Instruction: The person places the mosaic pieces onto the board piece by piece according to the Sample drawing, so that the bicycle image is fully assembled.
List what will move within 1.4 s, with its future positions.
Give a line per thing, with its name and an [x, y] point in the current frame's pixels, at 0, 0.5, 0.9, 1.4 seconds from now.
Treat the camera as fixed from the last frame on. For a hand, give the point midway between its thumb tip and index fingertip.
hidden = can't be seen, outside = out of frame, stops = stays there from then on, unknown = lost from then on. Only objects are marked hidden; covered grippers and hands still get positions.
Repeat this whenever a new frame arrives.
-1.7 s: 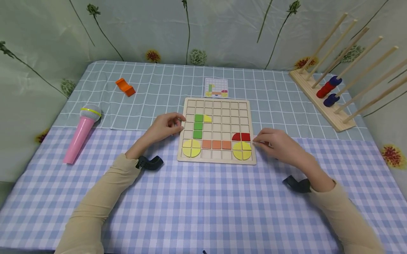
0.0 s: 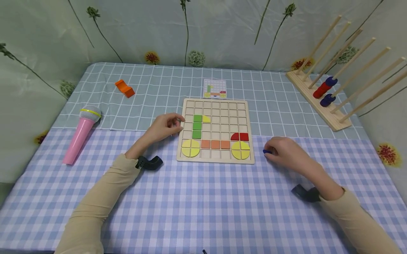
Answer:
dark blue mosaic piece: [267, 151] [244, 145] [219, 148] [216, 153]
right hand: [264, 154] [242, 148] [218, 152] [215, 155]

